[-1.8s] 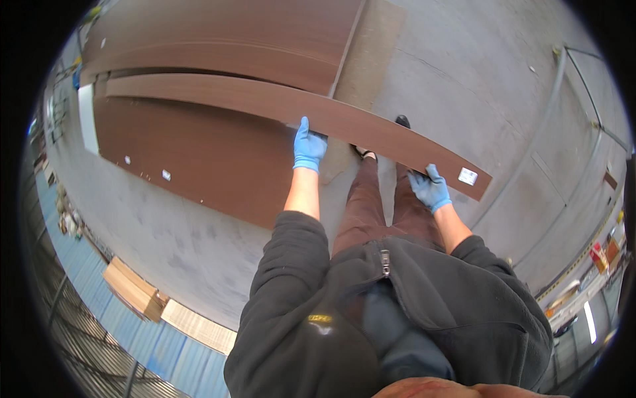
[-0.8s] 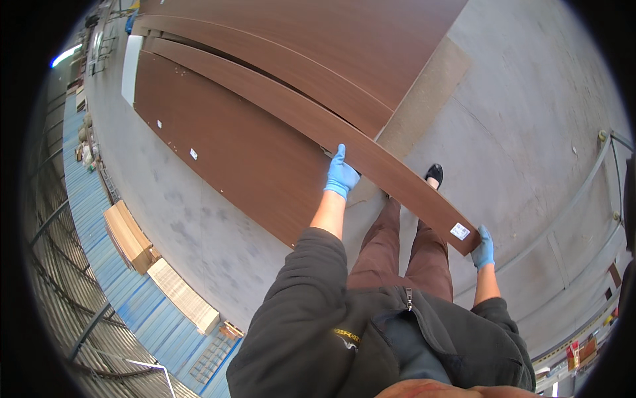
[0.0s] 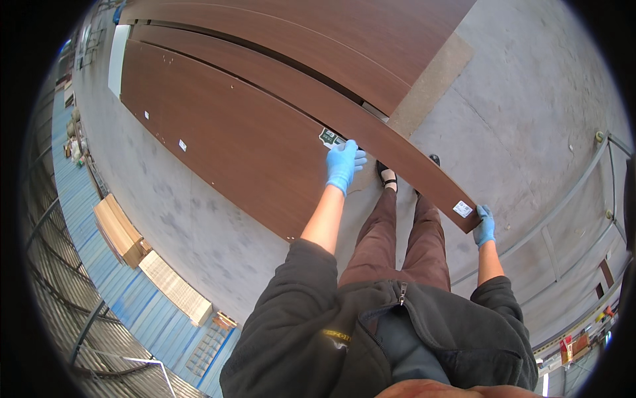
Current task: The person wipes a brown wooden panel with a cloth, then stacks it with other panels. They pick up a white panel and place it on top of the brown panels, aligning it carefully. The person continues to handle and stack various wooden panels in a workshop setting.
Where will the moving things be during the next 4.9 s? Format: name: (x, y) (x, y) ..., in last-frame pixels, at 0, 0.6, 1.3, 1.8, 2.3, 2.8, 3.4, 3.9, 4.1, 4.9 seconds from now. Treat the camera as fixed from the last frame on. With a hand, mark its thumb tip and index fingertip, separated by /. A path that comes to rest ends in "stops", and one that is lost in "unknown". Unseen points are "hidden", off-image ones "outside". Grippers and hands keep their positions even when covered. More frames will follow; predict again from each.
long narrow brown panel: (303, 93) (251, 61) (197, 42) (204, 45) (200, 40) (205, 40) (252, 62) (202, 57) (204, 49) (193, 38)
left hand: (353, 142)/(356, 148) (355, 163)/(302, 170) (369, 179)/(296, 187) unknown
right hand: (479, 205)/(482, 202) (473, 199)/(481, 188) (481, 195)/(490, 180) (480, 192)/(490, 178) (481, 191)/(490, 179) (481, 191)/(489, 177) (481, 189)/(488, 175) (483, 198)/(482, 190) (490, 203)/(486, 211) (496, 196)/(494, 208)

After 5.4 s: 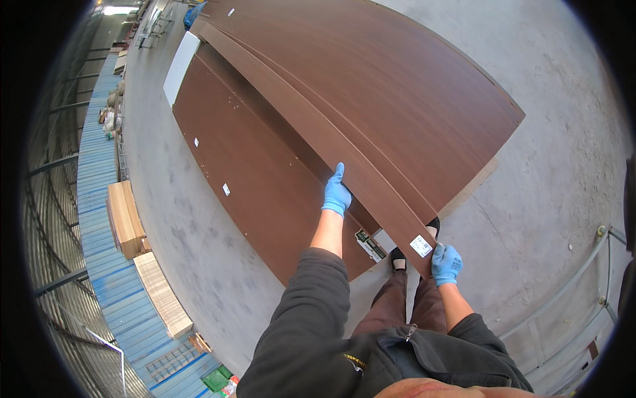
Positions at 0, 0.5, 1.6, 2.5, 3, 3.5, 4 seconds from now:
long narrow brown panel: (313, 126) (320, 119) (337, 105) (249, 104) stops
left hand: (340, 164)/(348, 165) (341, 156)/(334, 157) (380, 139)/(372, 143) (384, 232)/(381, 233) (490, 180)/(480, 178) (480, 74)/(476, 83) outside
right hand: (439, 242)/(442, 253) (425, 211)/(444, 205) (447, 185)/(457, 181) (499, 292)/(496, 293) (576, 226)/(572, 227) (589, 123)/(585, 126) (549, 26)/(551, 34)

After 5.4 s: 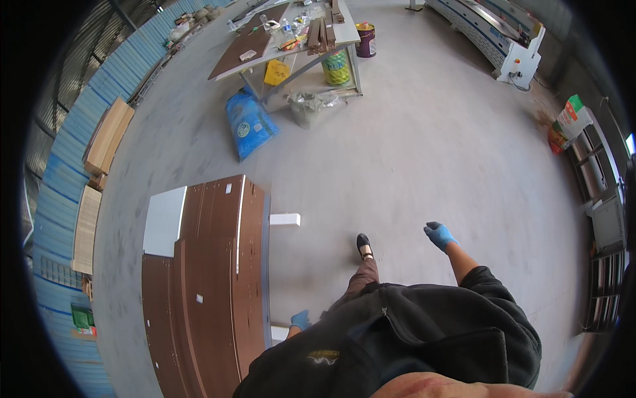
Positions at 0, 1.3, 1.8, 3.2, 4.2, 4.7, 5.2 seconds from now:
wide brown drilled board: (314, 34) (314, 34) (314, 34) (314, 34) (319, 37) (306, 27) (322, 10)
thin brown wooden strip: (314, 36) (315, 9) (314, 14) (326, 15) (326, 25) stops
left hand: (307, 307)/(309, 309) (321, 44)/(309, 41) (319, 44)/(306, 45) (333, 36)/(320, 34) (315, 45)/(318, 49) (304, 32)/(304, 35) (307, 17)/(307, 19)
right hand: (424, 230)/(428, 227) (336, 39)/(340, 40) (320, 38)/(327, 41) (338, 39)/(342, 42) (340, 36)/(343, 36) (318, 24)/(316, 18) outside

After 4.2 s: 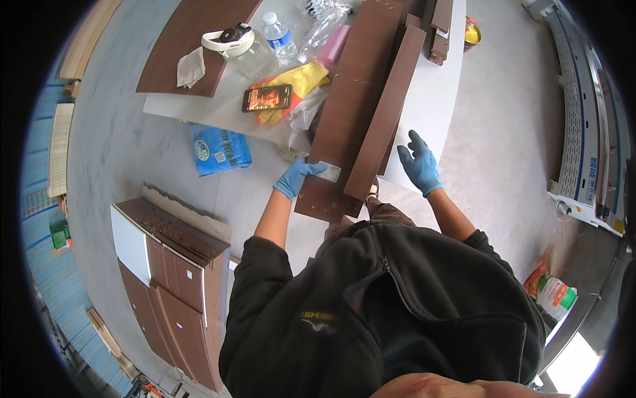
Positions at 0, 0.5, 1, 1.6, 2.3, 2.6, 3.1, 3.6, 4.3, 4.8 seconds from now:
wide brown drilled board: (356, 95) (328, 77) (405, 124) (480, 144) (176, 368) (178, 372) (136, 332) (97, 286) (82, 245) (103, 261)
left hand: (325, 164)/(330, 159) (299, 162)/(299, 154) (301, 230)/(304, 207) (343, 254)/(329, 203) (175, 338)/(166, 333) (165, 356)/(160, 358) (129, 317)/(125, 315) (104, 268)/(101, 258) (92, 244)/(92, 230) (113, 264)/(115, 256)
right hand: (400, 148)/(411, 132) (354, 158)/(362, 128) (451, 79)/(476, 36) (535, 138)/(545, 114) (248, 351)/(218, 349) (226, 323)/(205, 318) (163, 266)/(143, 262) (91, 300)/(81, 298) (99, 236)/(96, 228) (112, 226)/(114, 222)

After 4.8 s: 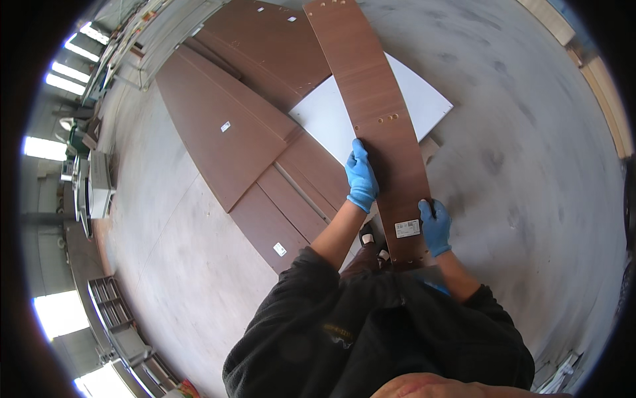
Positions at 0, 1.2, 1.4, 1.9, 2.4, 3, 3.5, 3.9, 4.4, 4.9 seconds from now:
wide brown drilled board: (378, 114) (288, 96) (287, 96) (313, 93) (286, 171) (255, 395) outside outside outside outside
left hand: (354, 141)/(370, 149) (316, 172)/(297, 171) (317, 171)/(297, 171) (317, 168)/(297, 168) (304, 213)/(314, 198) (274, 375)/(271, 364) outside outside outside outside
right hand: (421, 203)/(423, 204) (324, 112)/(331, 121) (325, 110)/(331, 119) (365, 116)/(369, 124) (362, 167)/(374, 172) (273, 322)/(282, 311) (230, 387)/(232, 378) outside/(227, 397) outside outside

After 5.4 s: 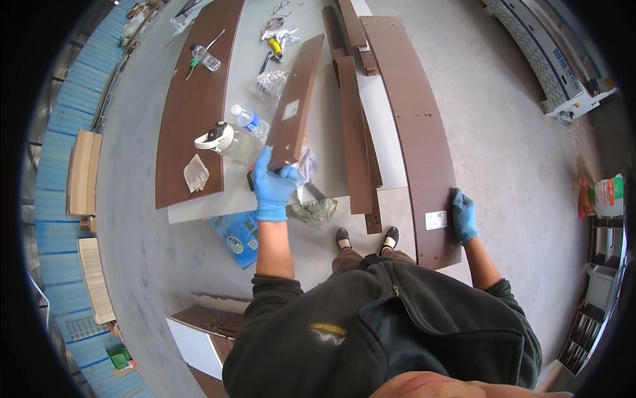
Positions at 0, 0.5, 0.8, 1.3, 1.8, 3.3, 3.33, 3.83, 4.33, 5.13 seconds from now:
wide brown drilled board: (418, 116) (321, 100) (303, 95) (300, 96) (267, 103) (267, 103) (267, 103) hidden hidden hidden
slim brown labeled board: (297, 95) (211, 95) (192, 111) (196, 122) (198, 129) (167, 336) (166, 328) (138, 290) (124, 284) (155, 379)
left hand: (267, 148)/(278, 143) (202, 178)/(211, 164) (186, 205)/(195, 190) (190, 212)/(198, 199) (195, 212)/(207, 200) (188, 353)/(181, 345) (187, 353)/(180, 344) (155, 331)/(149, 322) (138, 318)/(141, 310) (157, 367)/(161, 366)
right hand: (456, 190)/(449, 205) (368, 144)/(372, 161) (347, 123)/(355, 136) (340, 131)/(345, 131) (300, 145)/(306, 135) (143, 339)/(127, 340) (124, 326)/(107, 322) (91, 292)/(82, 286) (91, 291)/(85, 278) (166, 348)/(156, 348)

